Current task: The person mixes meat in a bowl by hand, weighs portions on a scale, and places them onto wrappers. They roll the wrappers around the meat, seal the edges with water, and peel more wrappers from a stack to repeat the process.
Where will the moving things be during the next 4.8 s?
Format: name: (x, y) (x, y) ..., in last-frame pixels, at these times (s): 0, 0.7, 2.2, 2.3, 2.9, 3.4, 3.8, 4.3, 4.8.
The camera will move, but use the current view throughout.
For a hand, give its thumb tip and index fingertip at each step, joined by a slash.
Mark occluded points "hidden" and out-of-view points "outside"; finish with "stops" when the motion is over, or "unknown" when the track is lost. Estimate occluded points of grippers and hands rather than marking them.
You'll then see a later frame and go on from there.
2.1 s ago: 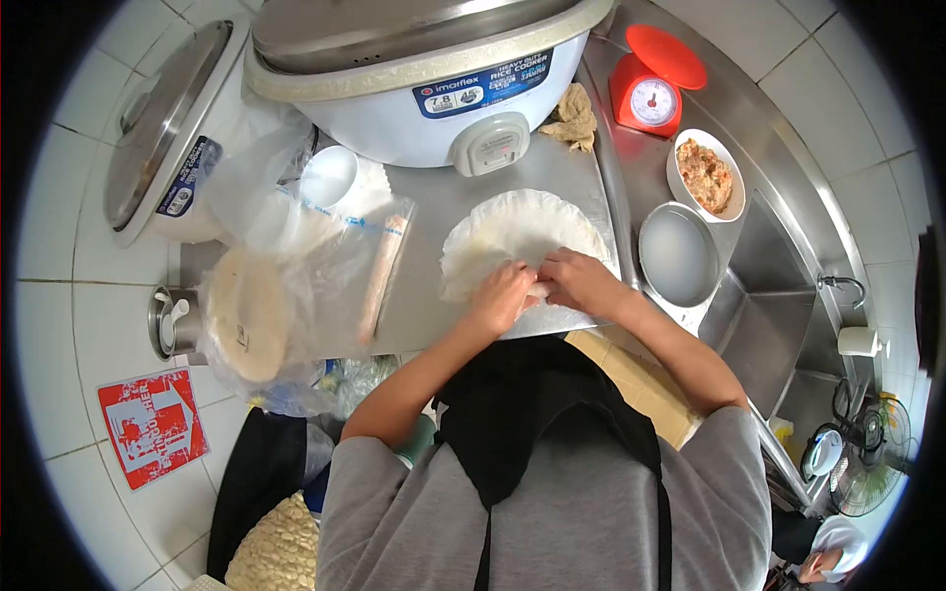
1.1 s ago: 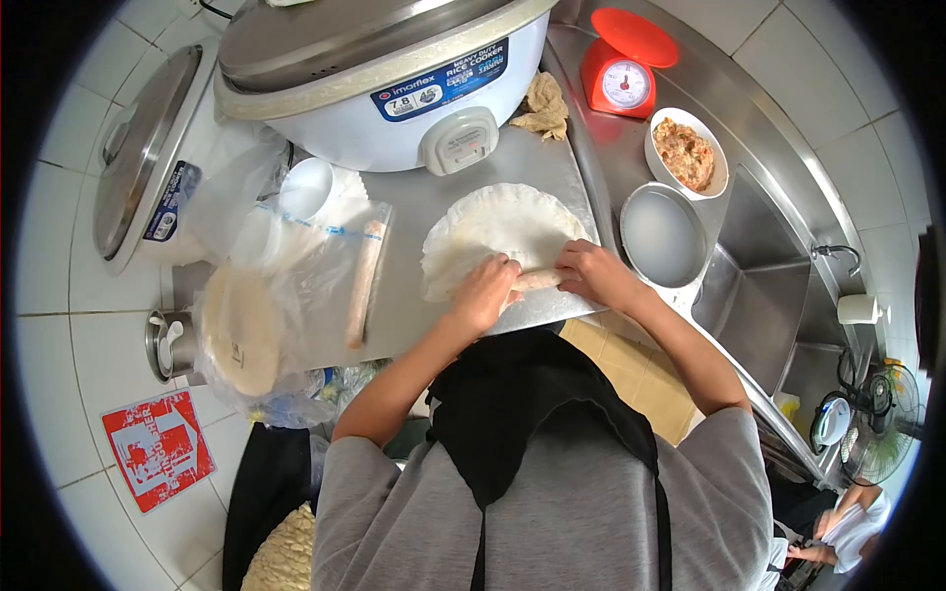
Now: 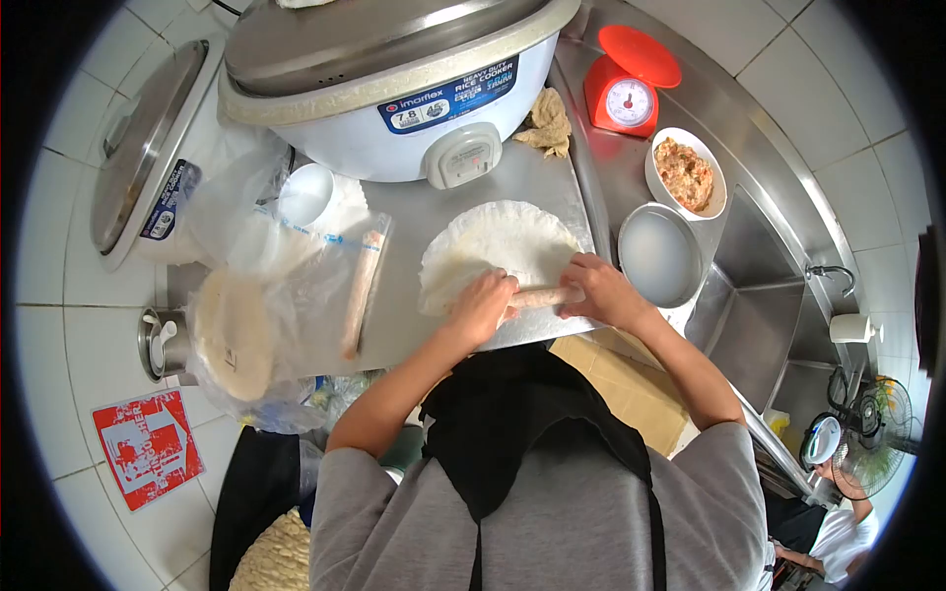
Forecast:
left hand: (514, 311)/(512, 291) (512, 311)/(509, 287) (469, 315)/(465, 295) (470, 317)/(465, 293) (468, 319)/(467, 294) (464, 322)/(459, 299) (464, 320)/(461, 297) (453, 322)/(445, 301) (498, 313)/(502, 283)
right hand: (566, 310)/(566, 284) (529, 311)/(527, 293) (480, 315)/(479, 297) (479, 314)/(479, 298) (481, 311)/(479, 297) (549, 305)/(546, 290) (577, 306)/(576, 286) (524, 313)/(523, 298) (524, 299)/(518, 274)

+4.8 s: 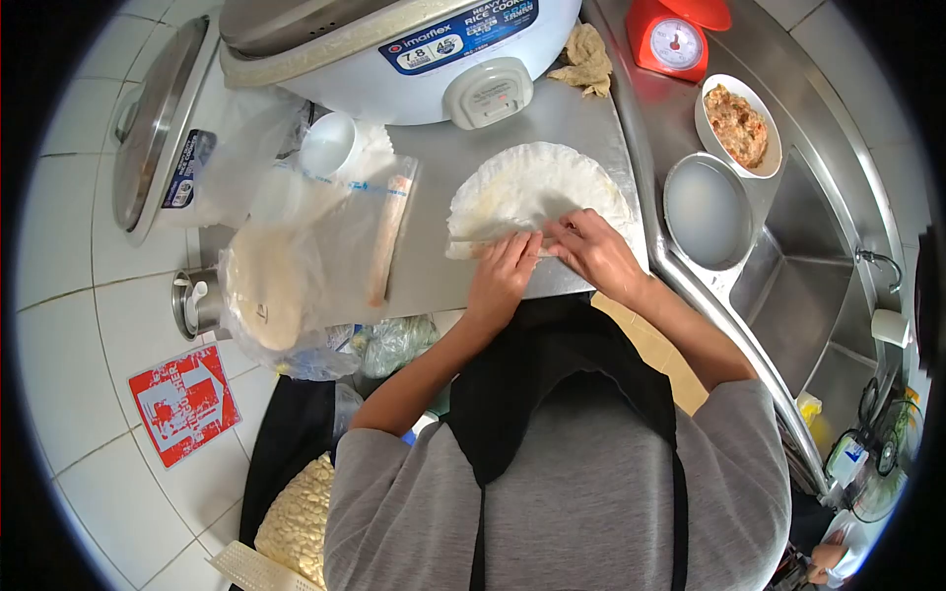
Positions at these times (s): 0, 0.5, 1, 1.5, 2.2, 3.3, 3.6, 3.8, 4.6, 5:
spring roll wrapper with meat filling: (538, 210) (536, 205) (534, 203) (545, 194) (541, 191) (539, 193) (536, 190) (535, 188) (532, 190) (525, 193)
left hand: (531, 262)/(535, 230) (531, 254)/(536, 225) (533, 246)/(537, 220) (535, 231)/(541, 201) (547, 226)/(553, 193) (547, 215)/(550, 187) (548, 213)/(553, 186) (547, 213)/(553, 187) (545, 213)/(550, 187) (538, 219)/(546, 190)
right hand: (558, 248)/(552, 222) (563, 252)/(549, 233) (565, 246)/(547, 220) (568, 233)/(555, 209) (575, 225)/(557, 199) (702, 241)/(706, 243) (617, 184)/(610, 167) (608, 174)/(582, 141) (621, 162)/(611, 153) (542, 170)/(508, 156)

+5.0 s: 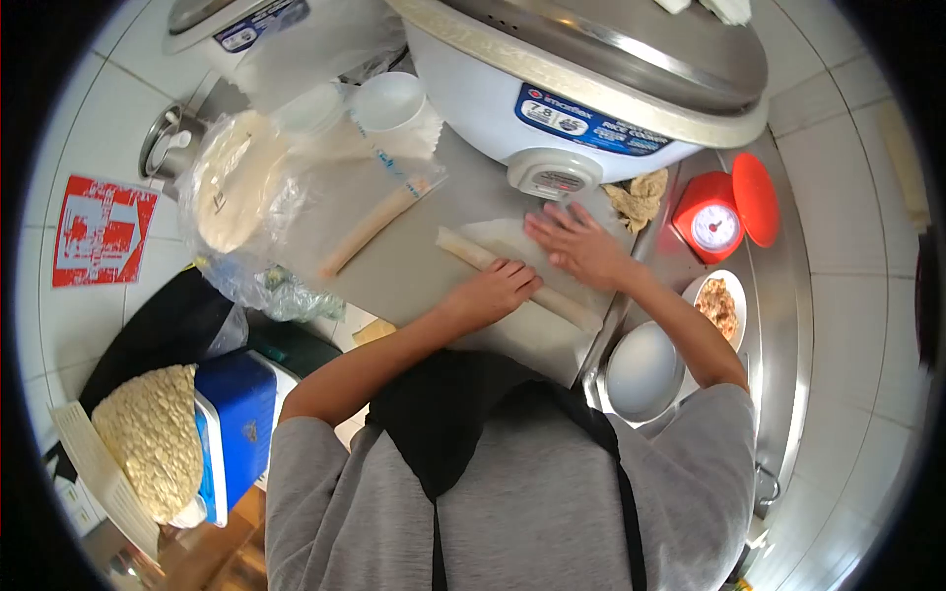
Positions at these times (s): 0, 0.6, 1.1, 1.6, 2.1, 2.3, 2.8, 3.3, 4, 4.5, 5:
spring roll wrapper with meat filling: (519, 270) (522, 272) (521, 273) (516, 275) (520, 271) (523, 269) (532, 271) (538, 266) (538, 261) (545, 245) (555, 232)
left hand: (513, 297)/(537, 279) (519, 298)/(539, 276) (519, 297)/(540, 277) (517, 296)/(536, 278) (520, 295)/(540, 278) (523, 296)/(544, 277) (526, 289)/(547, 272) (525, 276)/(545, 257) (526, 267)/(545, 247) (533, 257)/(554, 227) (541, 237)/(561, 213)
right hand: (547, 263)/(527, 230) (537, 243)/(524, 215) (629, 426)/(627, 413) (523, 242)/(505, 233) (587, 277)/(585, 238) (547, 312)/(554, 284) (556, 298)/(566, 276) (550, 292)/(554, 265) (547, 284)/(551, 255) (555, 261)/(563, 243) (563, 246)/(569, 226)

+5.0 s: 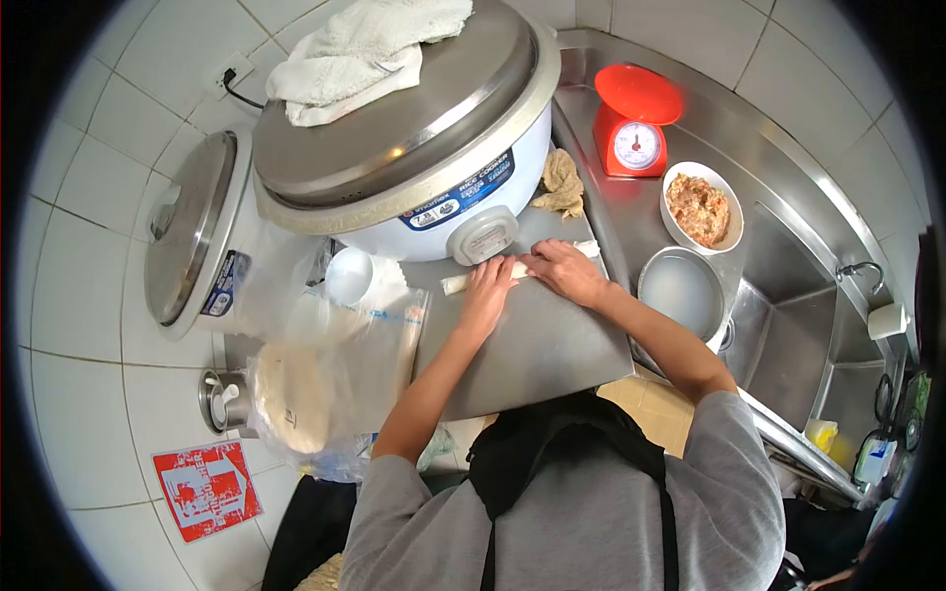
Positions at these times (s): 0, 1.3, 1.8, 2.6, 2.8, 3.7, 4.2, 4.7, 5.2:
spring roll wrapper with meat filling: (520, 269) (533, 335) (528, 343) (497, 401) (478, 398) (471, 387) (485, 385) (482, 409) (488, 414)
left hand: (517, 279)/(514, 252) (560, 337)/(551, 308) (554, 355)/(527, 328) (491, 419)/(503, 374) (484, 425)/(478, 372) (464, 407)/(485, 375) (476, 396)/(500, 378) (456, 403)/(507, 412) (472, 406)/(509, 412)
right hand: (532, 273)/(524, 257) (611, 329)/(618, 302) (634, 346)/(646, 333) (509, 404)/(500, 384) (486, 399)/(476, 383) (476, 382)/(470, 370) (487, 379)/(484, 370) (495, 396)/(478, 397) (500, 404)/(480, 402)

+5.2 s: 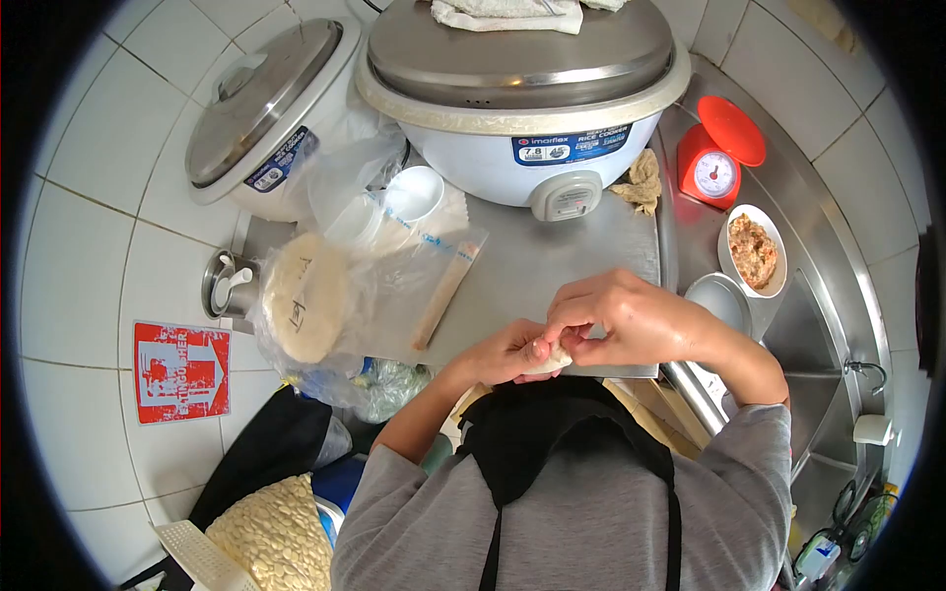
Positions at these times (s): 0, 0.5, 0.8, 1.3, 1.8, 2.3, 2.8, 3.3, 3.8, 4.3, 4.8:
spring roll wrapper with meat filling: (550, 358) (557, 341) (558, 327) (559, 311) (556, 329) (577, 326) (561, 332) (609, 300) (599, 316) (591, 351) (606, 331)
left hand: (540, 343)/(556, 367) (539, 334)/(561, 352) (545, 322)/(573, 340) (544, 305)/(582, 311) (534, 318)/(577, 339) (561, 329)/(581, 321) (490, 304)/(560, 318) (584, 329)/(582, 270) (596, 336)/(594, 319) (582, 373)/(591, 336) (613, 345)/(609, 317)
right hand: (574, 347)/(554, 339) (577, 322)/(565, 314) (575, 316)/(572, 304) (593, 325)/(580, 304) (580, 335)/(579, 318) (590, 325)/(593, 310) (589, 261)/(564, 235) (584, 318)/(573, 297) (667, 351)/(670, 340) (691, 365)/(708, 364) (626, 354)/(636, 334)

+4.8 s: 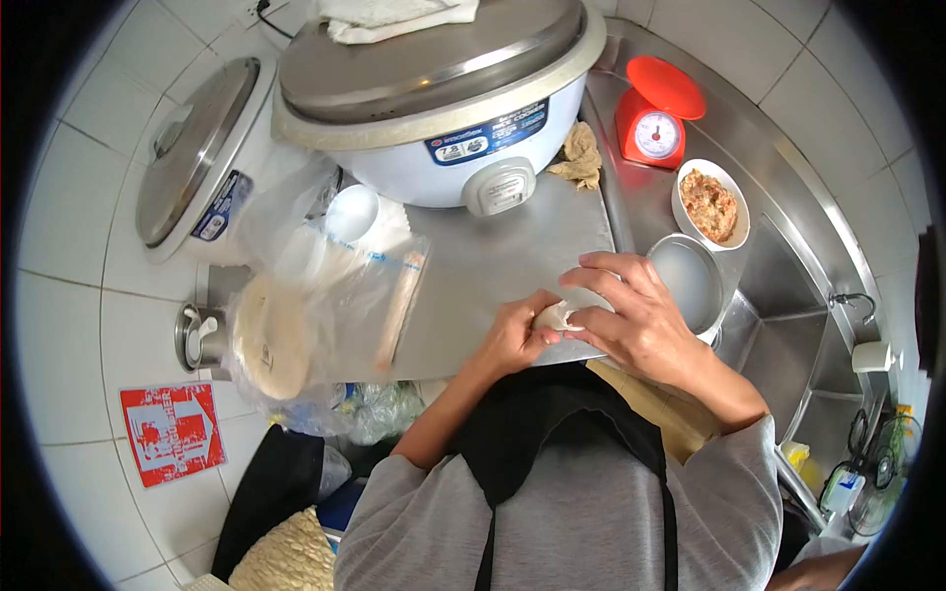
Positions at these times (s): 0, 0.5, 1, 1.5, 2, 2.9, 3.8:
spring roll wrapper with meat filling: (554, 318) (510, 339) (473, 320) (524, 316) (540, 331) (534, 339) (513, 317)
left hand: (564, 331)/(559, 302) (514, 365)/(510, 319) (519, 356)/(486, 319) (533, 322)/(530, 315) (524, 311)/(544, 337) (541, 332)/(547, 326) (445, 273)/(532, 304)
right hand: (577, 339)/(582, 316) (518, 334)/(510, 316) (507, 324)/(504, 312) (540, 307)/(535, 302) (565, 324)/(552, 318) (543, 322)/(537, 309) (518, 296)/(526, 276)

